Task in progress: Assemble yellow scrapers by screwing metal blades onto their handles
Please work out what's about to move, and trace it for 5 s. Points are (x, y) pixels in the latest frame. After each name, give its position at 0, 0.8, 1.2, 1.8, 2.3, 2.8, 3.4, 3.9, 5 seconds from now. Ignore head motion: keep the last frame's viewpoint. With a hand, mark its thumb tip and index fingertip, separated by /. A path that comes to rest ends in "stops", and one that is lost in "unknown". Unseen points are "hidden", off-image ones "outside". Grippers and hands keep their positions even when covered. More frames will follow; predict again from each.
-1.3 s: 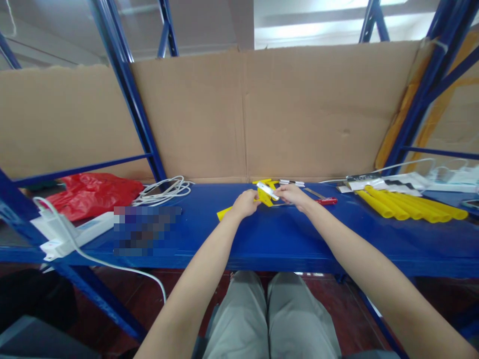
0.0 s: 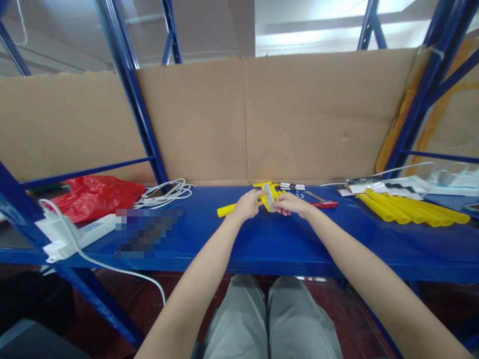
metal scraper blade: (269, 196) (269, 195) (271, 196) (271, 199) (273, 200) (280, 207) (282, 203) (281, 203) (269, 194)
left hand: (260, 203)/(267, 194) (261, 203)/(270, 193) (262, 203)/(271, 194) (262, 205)/(270, 198) (263, 205)/(272, 198) (269, 207)/(278, 201) (270, 205)/(280, 199) (269, 205)/(278, 199) (261, 200)/(268, 192)
right hand: (274, 207)/(277, 211) (270, 203)/(273, 206) (270, 203)/(275, 207) (270, 206)/(273, 206) (271, 199)/(273, 203) (270, 192)/(275, 198) (272, 189)/(278, 195) (271, 189)/(275, 198) (268, 199)/(272, 203)

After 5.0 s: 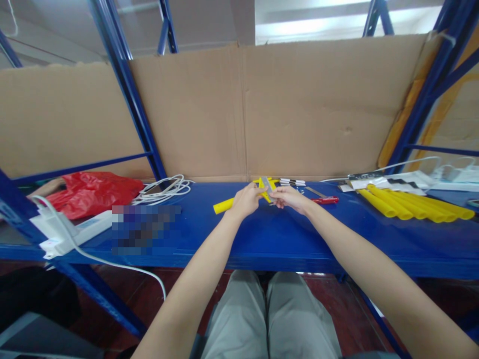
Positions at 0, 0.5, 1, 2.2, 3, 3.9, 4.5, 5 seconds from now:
metal scraper blade: (268, 189) (268, 190) (269, 190) (267, 196) (268, 197) stops
yellow clamp plate: hidden hidden hidden (288, 192) (288, 192) (284, 179) (283, 188) (281, 189)
right hand: (267, 195)/(271, 199) (269, 196)/(272, 199) (270, 196)/(271, 200) (300, 187)/(297, 189) (292, 195)/(293, 197) (294, 181)/(290, 183) (282, 177)/(285, 181) (280, 185)/(280, 182)

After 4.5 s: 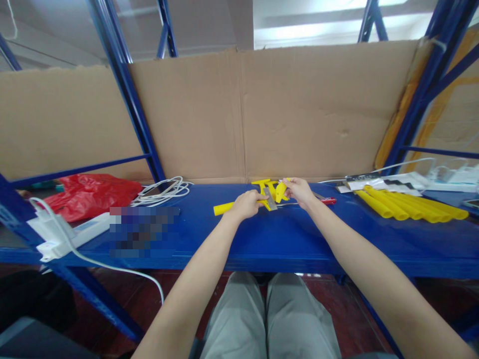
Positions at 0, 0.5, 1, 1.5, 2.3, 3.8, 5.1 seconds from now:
yellow clamp plate: (281, 189) (279, 190) (275, 194) (271, 199) (267, 195) (270, 202) (270, 203)
left hand: (262, 204)/(268, 197) (262, 204)/(268, 197) (264, 206)/(265, 185) (265, 207)/(267, 184) (260, 199)/(266, 192) (264, 207)/(270, 200) (265, 208)/(270, 201)
right hand: (281, 179)/(283, 182) (279, 187)/(278, 183) (274, 190)/(276, 189) (270, 192)/(271, 191) (267, 197)/(269, 197) (308, 195)/(298, 194) (301, 195)/(294, 193)

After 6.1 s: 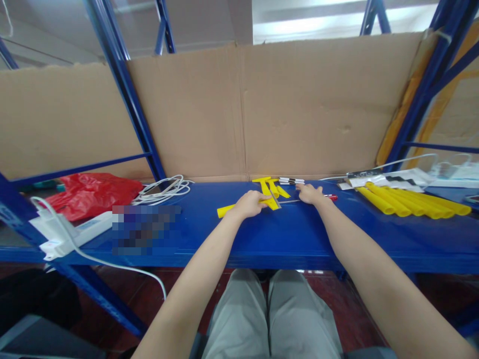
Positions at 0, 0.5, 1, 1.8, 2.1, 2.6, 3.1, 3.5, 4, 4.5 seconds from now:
metal scraper blade: (276, 199) (277, 201) (277, 201) (280, 209) (280, 209) (280, 209) (282, 209) (282, 209) (283, 209) (274, 192)
right hand: (303, 192)/(295, 188) (299, 192)/(296, 194) (298, 193)/(296, 195) (273, 195)/(274, 197) (274, 193)/(274, 197) (275, 193)/(274, 196) (276, 195)/(274, 197) (276, 196)/(276, 198) (276, 193)/(274, 187) (269, 201)/(270, 199)

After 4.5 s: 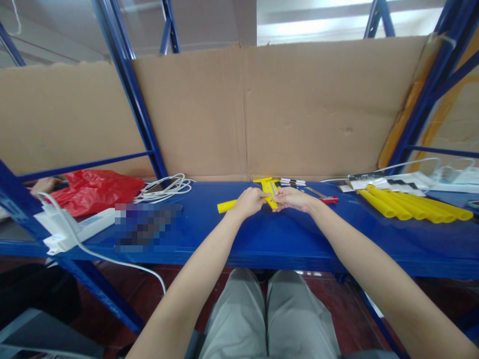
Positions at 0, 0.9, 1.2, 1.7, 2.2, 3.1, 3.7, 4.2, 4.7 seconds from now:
yellow scraper handle: (245, 202) (242, 201) (236, 194) (241, 196) (249, 211) stops
metal scraper blade: (275, 192) (273, 185) (259, 177) (233, 163) (255, 182) hidden hidden hidden (261, 185)
yellow clamp plate: (271, 196) (268, 187) (253, 175) (234, 168) (254, 186) (261, 191) stops
left hand: (265, 201)/(271, 196) (259, 191)/(266, 183) (255, 179)/(256, 176) (247, 168)/(241, 174) (262, 193)/(261, 192) (266, 201)/(266, 199) (266, 202)/(267, 200) (266, 201)/(267, 199) (269, 198)/(266, 197)
right hand: (270, 201)/(271, 199) (278, 184)/(278, 188) (314, 188)/(313, 188) (308, 194)/(302, 192) (305, 193)/(300, 194) (272, 196)/(274, 199) (271, 198)/(272, 200) (270, 198)/(272, 201) (269, 195)/(272, 197)

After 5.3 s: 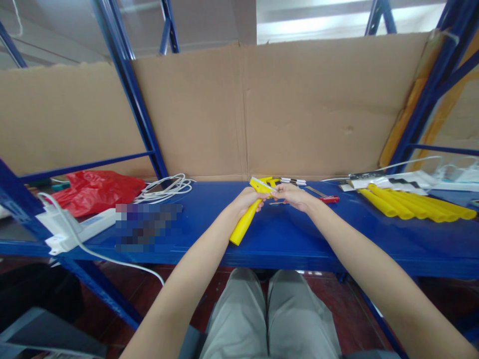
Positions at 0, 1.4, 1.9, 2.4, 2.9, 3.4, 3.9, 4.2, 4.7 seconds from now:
yellow scraper handle: (249, 212) (240, 212) stops
yellow clamp plate: (260, 187) (248, 190) (248, 192) (250, 193) (251, 193) (252, 193) (252, 193) (249, 192) (248, 192)
red-handled screwdriver: (307, 201) (307, 201) (305, 201) (294, 199) (296, 199) (296, 199) (296, 199) (291, 197) (289, 202)
left hand: (270, 197)/(267, 195) (251, 198)/(252, 199) (251, 201)/(250, 202) (253, 203)/(252, 202) (254, 203)/(254, 203) (254, 203)/(256, 203) (254, 203)/(255, 203) (251, 203)/(252, 203) (249, 203)/(250, 204)
right hand: (267, 195)/(272, 195) (315, 189)/(312, 190) (312, 205)/(311, 204) (302, 203)/(302, 202) (303, 203)/(303, 203) (303, 203)/(303, 202) (303, 202)/(303, 202) (300, 199)/(300, 200) (306, 210)/(306, 202)

